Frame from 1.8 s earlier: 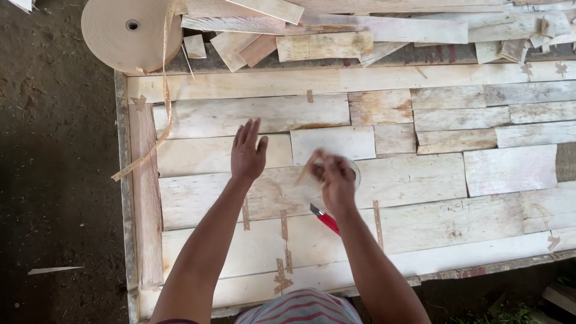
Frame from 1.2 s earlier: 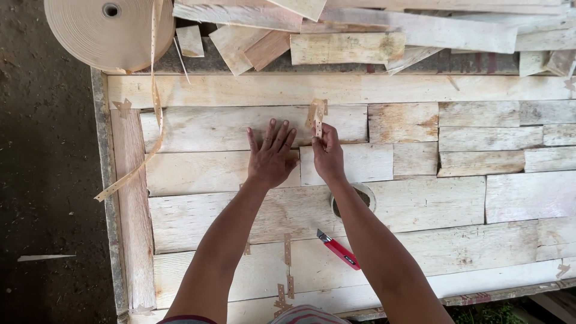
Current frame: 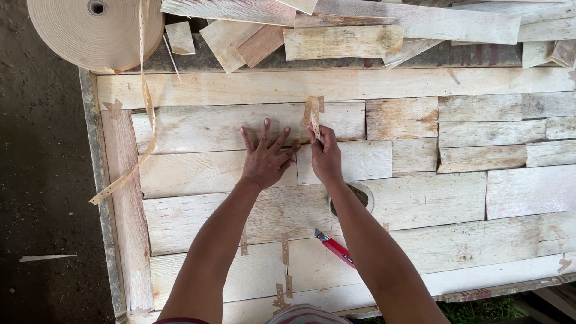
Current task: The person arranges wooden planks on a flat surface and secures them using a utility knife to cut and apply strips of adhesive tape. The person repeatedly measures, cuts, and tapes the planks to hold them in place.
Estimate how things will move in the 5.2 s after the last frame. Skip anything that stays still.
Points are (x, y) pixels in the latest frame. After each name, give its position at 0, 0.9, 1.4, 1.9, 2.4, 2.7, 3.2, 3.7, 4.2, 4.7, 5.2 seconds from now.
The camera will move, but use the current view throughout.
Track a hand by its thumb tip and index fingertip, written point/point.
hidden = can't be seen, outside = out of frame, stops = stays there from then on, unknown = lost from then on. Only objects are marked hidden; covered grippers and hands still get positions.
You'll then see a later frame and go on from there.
red utility knife: (336, 248) (336, 248) (336, 248) (336, 248) (332, 250) (326, 240) (331, 149) (325, 142) (318, 141) stops
strip of perforated brown paper tape: (313, 115) (314, 115) (292, 193) (282, 263) (289, 269) (289, 269) (289, 269) hidden hidden hidden hidden
left hand: (296, 160)/(301, 145) (294, 161)/(299, 147) (267, 175)/(269, 170) (263, 227)/(264, 222) (280, 229)/(280, 221) (288, 213)/(285, 200) (307, 160)/(286, 136) (310, 153)/(288, 131) stops
right hand: (313, 138)/(312, 127) (312, 137)/(312, 126) (285, 199)/(285, 190) (277, 256)/(281, 250) (327, 255)/(335, 240) (323, 243)/(326, 233) (333, 151)/(332, 147) (326, 145)/(327, 141) (319, 145)/(325, 142) (319, 141)/(325, 138) (319, 145)/(324, 142)

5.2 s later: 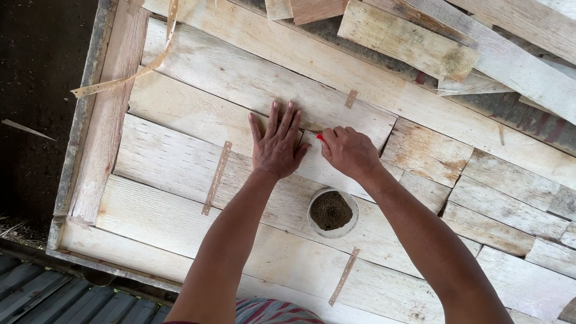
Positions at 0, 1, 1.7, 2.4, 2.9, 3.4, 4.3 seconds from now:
red utility knife: (321, 138) (322, 133) (328, 135) (333, 137) (342, 142) (367, 152) (350, 143)
left hand: (310, 146)/(301, 111) (310, 146)/(301, 111) (309, 145)/(300, 110) (309, 145)/(300, 110) (310, 145)/(300, 110) (309, 145)/(301, 110) (306, 146)/(301, 131)
right hand: (322, 141)/(330, 140) (325, 137)/(335, 136) (330, 141)/(339, 140) (337, 145)/(344, 144) (345, 149)/(353, 150) (368, 159)/(376, 159) (339, 142)/(342, 142)

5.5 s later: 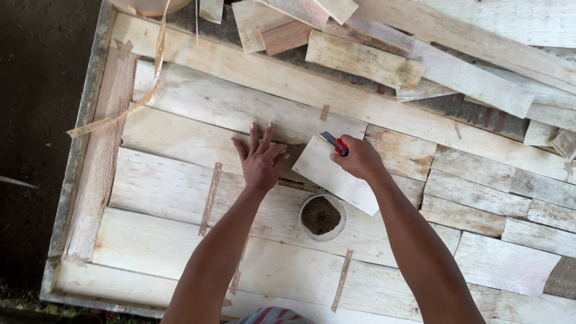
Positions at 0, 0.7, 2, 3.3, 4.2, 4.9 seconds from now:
red utility knife: (339, 146) (328, 149) (363, 95) (377, 195) stops
short white veneer plank: (339, 175) (354, 170) (348, 166) (328, 175) stops
left hand: (287, 153)/(285, 147) (298, 148)/(295, 150) (349, 68)/(349, 75) (277, 167)/(278, 158) (275, 163)/(281, 157) (284, 170)/(290, 152)
right hand: (334, 158)/(341, 154) (323, 157)/(329, 147) (358, 73)/(365, 66) (371, 190)/(376, 185) (374, 194)/(381, 190) (374, 192)/(378, 194)

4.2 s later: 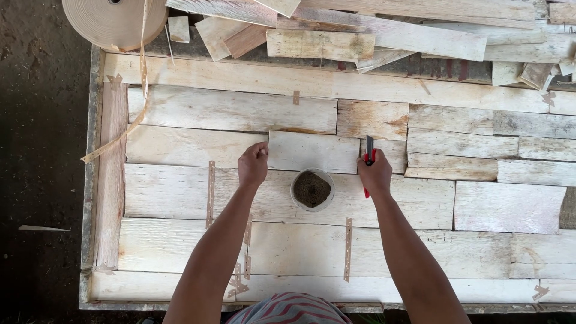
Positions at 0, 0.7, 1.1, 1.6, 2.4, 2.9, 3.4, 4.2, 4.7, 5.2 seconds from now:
red utility knife: (369, 165) (366, 164) (366, 163) (382, 163) (377, 166) (376, 165) (374, 166) (352, 170) stops
left hand: (262, 151)/(267, 145) (270, 154)/(272, 138) (277, 156)/(273, 132) (287, 158)/(278, 136) (347, 179)/(358, 160) (349, 182)/(357, 162) (323, 148)/(328, 136) (272, 150)/(265, 130) (274, 152)/(271, 130) (274, 156)/(268, 122)
right hand: (360, 161)/(366, 157) (359, 160)/(364, 161) (358, 159)/(364, 160) (372, 157)/(377, 152) (369, 171)/(378, 156) (366, 169)/(377, 156) (364, 169)/(376, 156) (348, 174)/(354, 161) stops

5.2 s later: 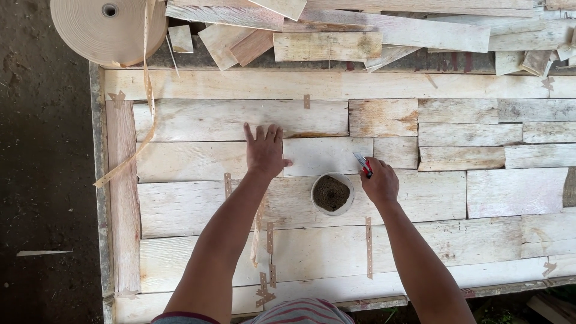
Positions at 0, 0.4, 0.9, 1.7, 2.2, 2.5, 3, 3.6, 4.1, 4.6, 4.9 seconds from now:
red utility knife: (366, 167) (366, 168) (366, 169) (365, 169) (369, 195) (362, 209) (365, 223) stops
strip of perforated brown paper tape: (257, 225) (257, 225) (257, 225) (257, 225) (257, 225) (257, 225) (256, 221) (262, 213) (269, 208) (298, 230) (323, 223)
left hand: (290, 163)/(280, 130) (290, 166)/(278, 130) (292, 152)/(286, 120) (292, 153)/(285, 120) (291, 156)/(281, 123) (265, 177)/(261, 163) (260, 217)/(259, 215) (265, 209)/(267, 208) (254, 194)/(256, 176) (294, 203)/(289, 193) (316, 187)/(307, 171)
right hand: (362, 172)/(367, 160) (363, 173)/(367, 160) (364, 174)/(367, 159) (361, 175)/(366, 159) (359, 200)/(375, 185) (353, 213)/(366, 204) (283, 236)/(288, 229) (264, 205)/(267, 206) (271, 208)/(273, 209) (301, 238)/(299, 237) (326, 236)/(325, 235)

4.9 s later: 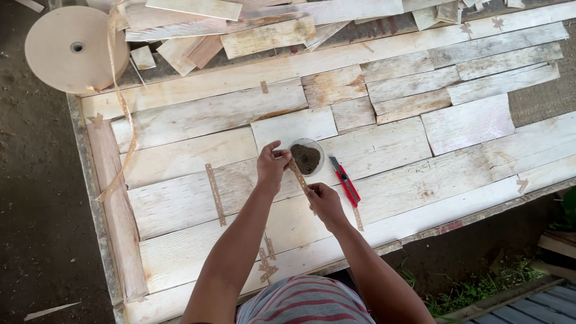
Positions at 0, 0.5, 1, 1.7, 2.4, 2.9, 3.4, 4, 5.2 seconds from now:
strip of perforated brown paper tape: (299, 177) (314, 166) (313, 173) (326, 192) (283, 195) (262, 168) (259, 152) stops
left hand: (289, 154)/(279, 144) (309, 168)/(315, 155) (318, 189)/(317, 164) (314, 187)/(315, 162) (266, 163)/(269, 163) (248, 140)/(249, 131) (249, 122)/(248, 120) (247, 119)/(246, 120) (240, 119)/(246, 118)
right hand: (305, 190)/(306, 191) (317, 178)/(318, 179) (316, 177)/(317, 180) (333, 206)/(333, 211) (288, 204)/(288, 209) (267, 183)/(268, 189) (260, 165)/(261, 171) (259, 160)/(259, 166) (262, 164)/(263, 175)

